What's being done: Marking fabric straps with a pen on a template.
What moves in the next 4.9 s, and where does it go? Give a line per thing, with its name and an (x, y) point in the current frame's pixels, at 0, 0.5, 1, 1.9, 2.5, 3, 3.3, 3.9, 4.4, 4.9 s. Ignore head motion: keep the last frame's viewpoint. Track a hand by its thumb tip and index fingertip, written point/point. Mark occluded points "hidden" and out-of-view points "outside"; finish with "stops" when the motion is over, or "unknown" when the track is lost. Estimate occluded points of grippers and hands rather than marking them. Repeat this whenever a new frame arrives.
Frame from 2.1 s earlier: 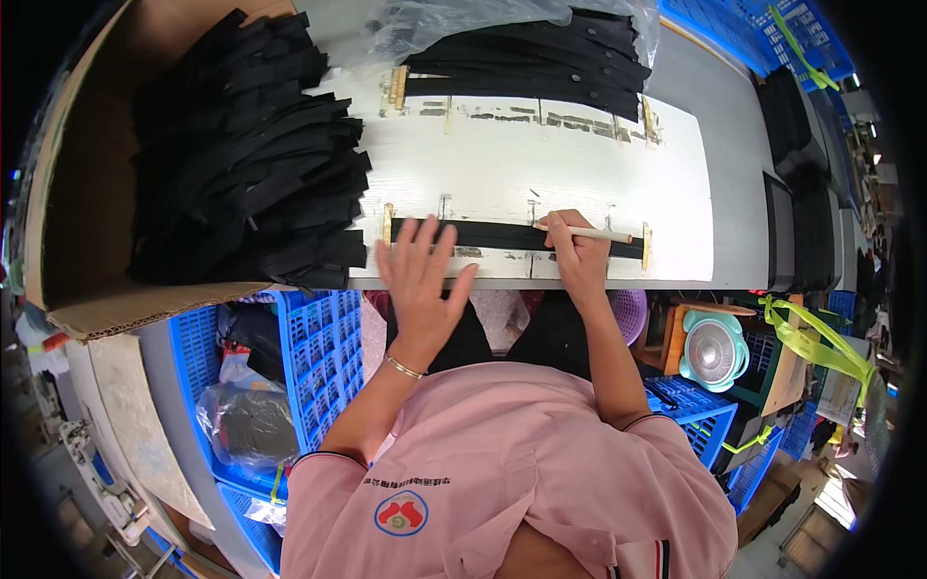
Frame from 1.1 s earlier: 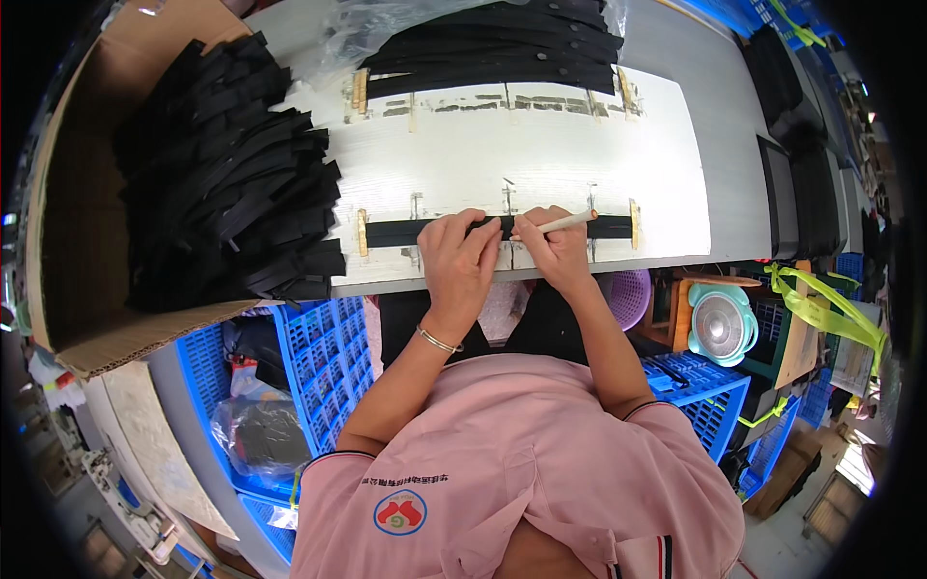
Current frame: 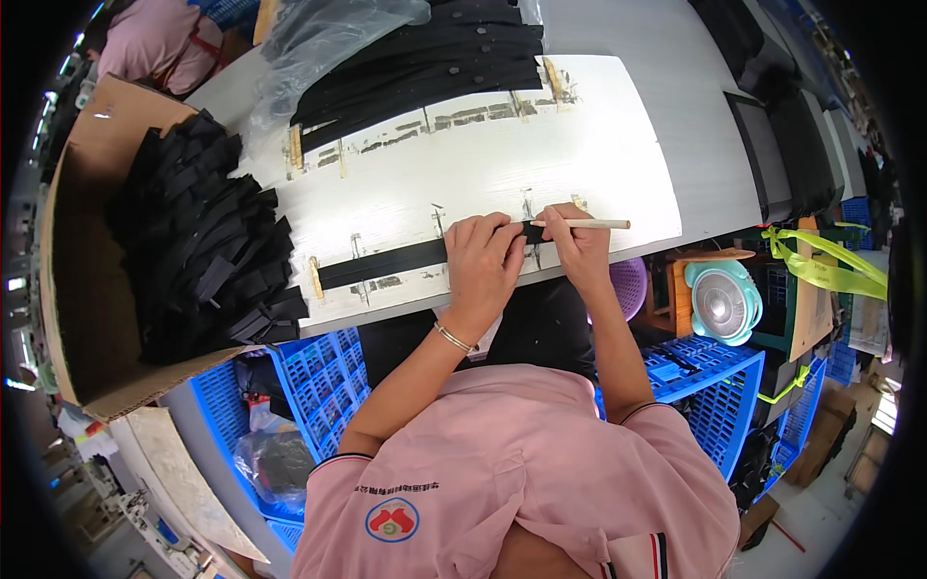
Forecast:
white marking pen: (579, 223) (583, 226) (606, 229) (604, 218) (548, 280) (596, 273) (600, 270) (422, 242) (420, 244) (418, 254)
black zipper strap: (446, 249) (446, 249) (449, 248) (428, 168) stops
black zipper strap: hidden hidden hidden hidden (397, 249) (446, 242) (447, 247) stops
left hand: (519, 243)/(518, 230) (518, 244)/(518, 231) (504, 265)/(500, 236) (312, 240)/(308, 238) (498, 243)/(505, 211) (403, 288)/(374, 255) (400, 301)/(363, 268) (407, 300)/(368, 266) stops
right hand: (548, 214)/(540, 217) (550, 220)/(544, 234) (573, 219)/(561, 232) (575, 205)/(563, 213) (536, 261)/(533, 230) (581, 250)/(580, 223) (588, 244)/(583, 219) (384, 246)/(385, 245) (383, 251)/(387, 250) (386, 264)/(391, 269)

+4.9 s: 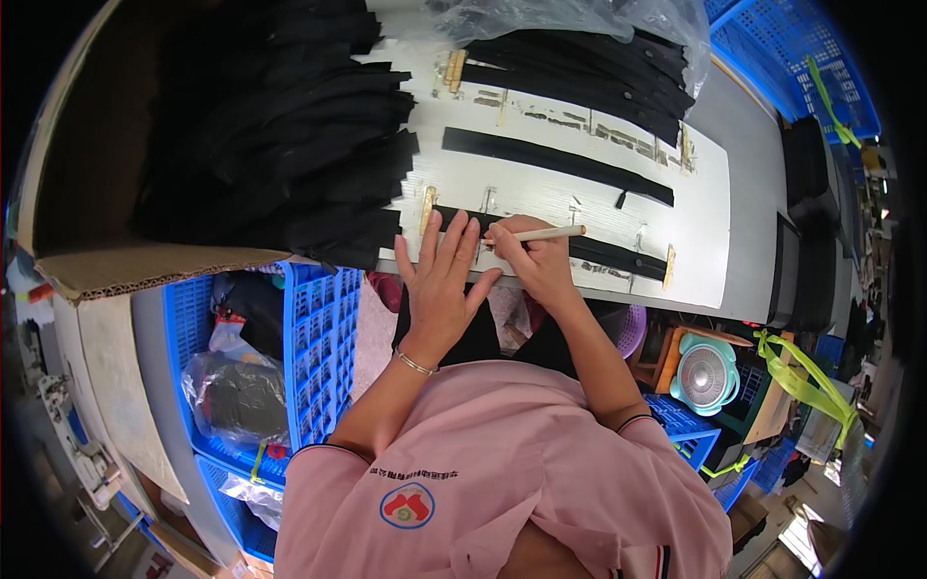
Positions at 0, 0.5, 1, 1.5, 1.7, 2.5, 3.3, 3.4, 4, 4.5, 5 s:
white marking pen: (535, 234) (617, 247) (607, 249) (600, 251) (634, 266) (659, 266) (654, 272) (654, 269) (676, 282) (677, 278) (672, 272)
black zipper strap: (555, 242) (555, 242) (555, 242) (555, 242) (555, 242) (555, 242) (555, 242) (555, 242) (561, 170) stops
left hand: (494, 275)/(473, 224) (489, 274)/(470, 225) (554, 287)/(554, 245) (549, 283)/(551, 246) (545, 284)/(547, 246) (615, 268)/(620, 254) (612, 267)/(617, 254) (610, 269)/(618, 251) (606, 217)/(604, 185) (367, 238)/(373, 219) (592, 243)/(596, 239)
right hand: (499, 230)/(495, 236) (590, 228)/(578, 232) (579, 232)/(572, 237) (574, 238)/(572, 252) (606, 249)/(595, 261) (642, 247)/(631, 249) (634, 256)/(627, 263) (635, 258)/(628, 266) (660, 259)/(643, 265) (659, 256)/(643, 260) (654, 248)/(647, 237)

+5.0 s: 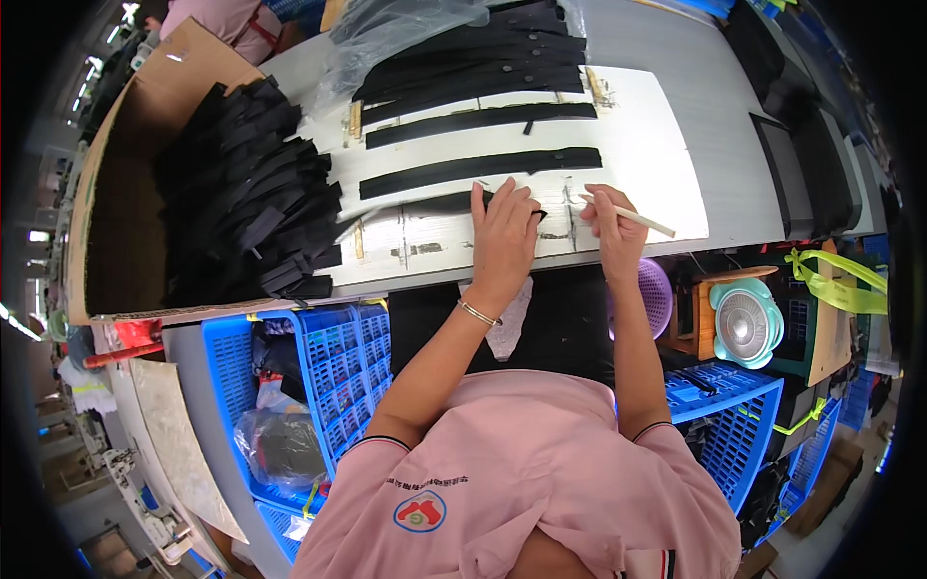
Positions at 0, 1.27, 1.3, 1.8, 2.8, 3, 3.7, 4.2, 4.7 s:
white marking pen: (627, 214) (605, 260) (606, 260) (622, 265) (458, 207) (456, 209) (453, 215) (543, 195) (538, 201)
black zipper strap: (439, 203) (490, 220) (490, 221) (492, 216) (487, 222) stops
left hand: (528, 217)/(528, 211) (473, 268)/(445, 233) (467, 268)/(439, 234) (424, 258)/(399, 228) (427, 264)/(400, 232) (428, 264)/(401, 232) (427, 265)/(400, 233) (428, 265)/(401, 230) (482, 235)/(480, 220)
right hand: (596, 197)/(587, 189) (600, 228)/(610, 207) (601, 229)/(610, 207) (615, 229)/(620, 210) (420, 213)/(422, 214) (419, 215)/(422, 215) (419, 229)/(423, 234) (509, 194)/(506, 202) (502, 198)/(503, 204)

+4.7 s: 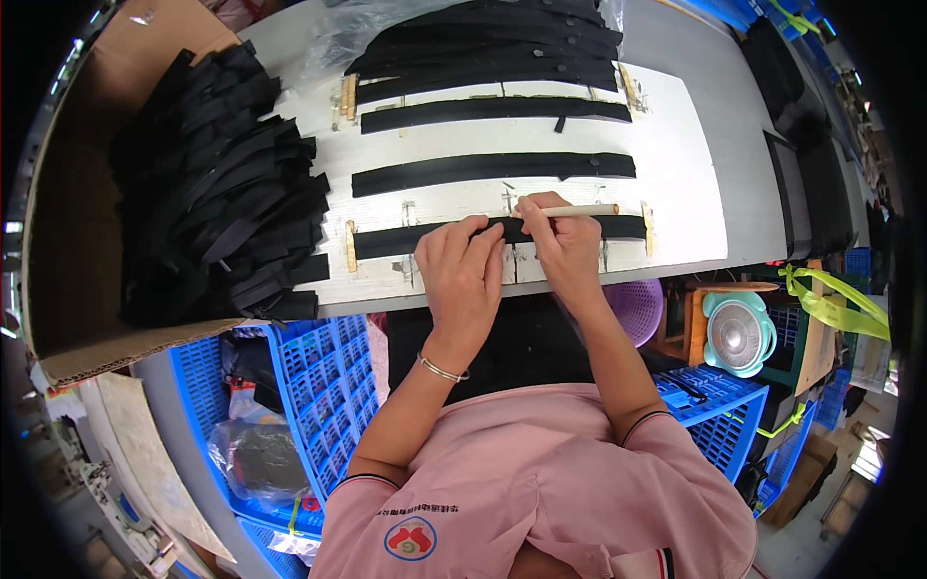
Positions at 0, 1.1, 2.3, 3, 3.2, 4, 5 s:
white marking pen: (565, 211) (652, 212) (664, 227) (671, 226) (669, 225) (585, 283) (640, 287)
black zipper strap: (503, 230) (503, 230) (502, 231) (494, 168) stops
black zipper strap: hidden hidden hidden hidden hidden (468, 239) (500, 233)
left hand: (498, 246)/(497, 229) (537, 239)/(541, 225) (573, 249)/(574, 228) (385, 236)/(379, 218) (314, 241)/(306, 229) (562, 223)/(579, 191) (417, 278)/(398, 239)
right hand: (525, 205)/(522, 210) (620, 200)/(606, 208) (631, 217)/(618, 229) (641, 208)/(627, 213) (637, 207)/(623, 213) (570, 258)/(578, 227) (639, 243)/(639, 222)

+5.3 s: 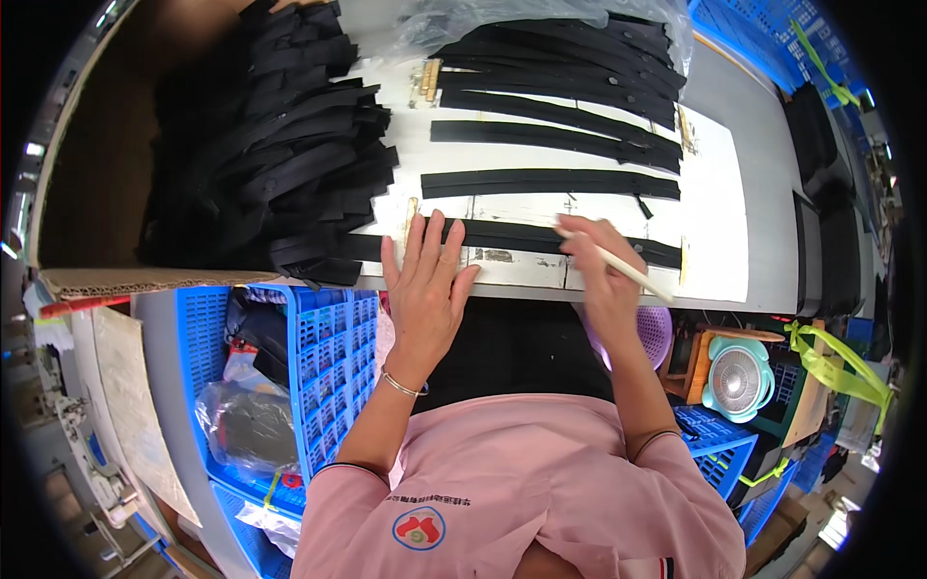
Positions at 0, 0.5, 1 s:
white marking pen: (614, 262) (534, 224) (530, 227)
right hand: (573, 239)/(566, 222) (490, 217)/(488, 219) (484, 226)/(483, 235)

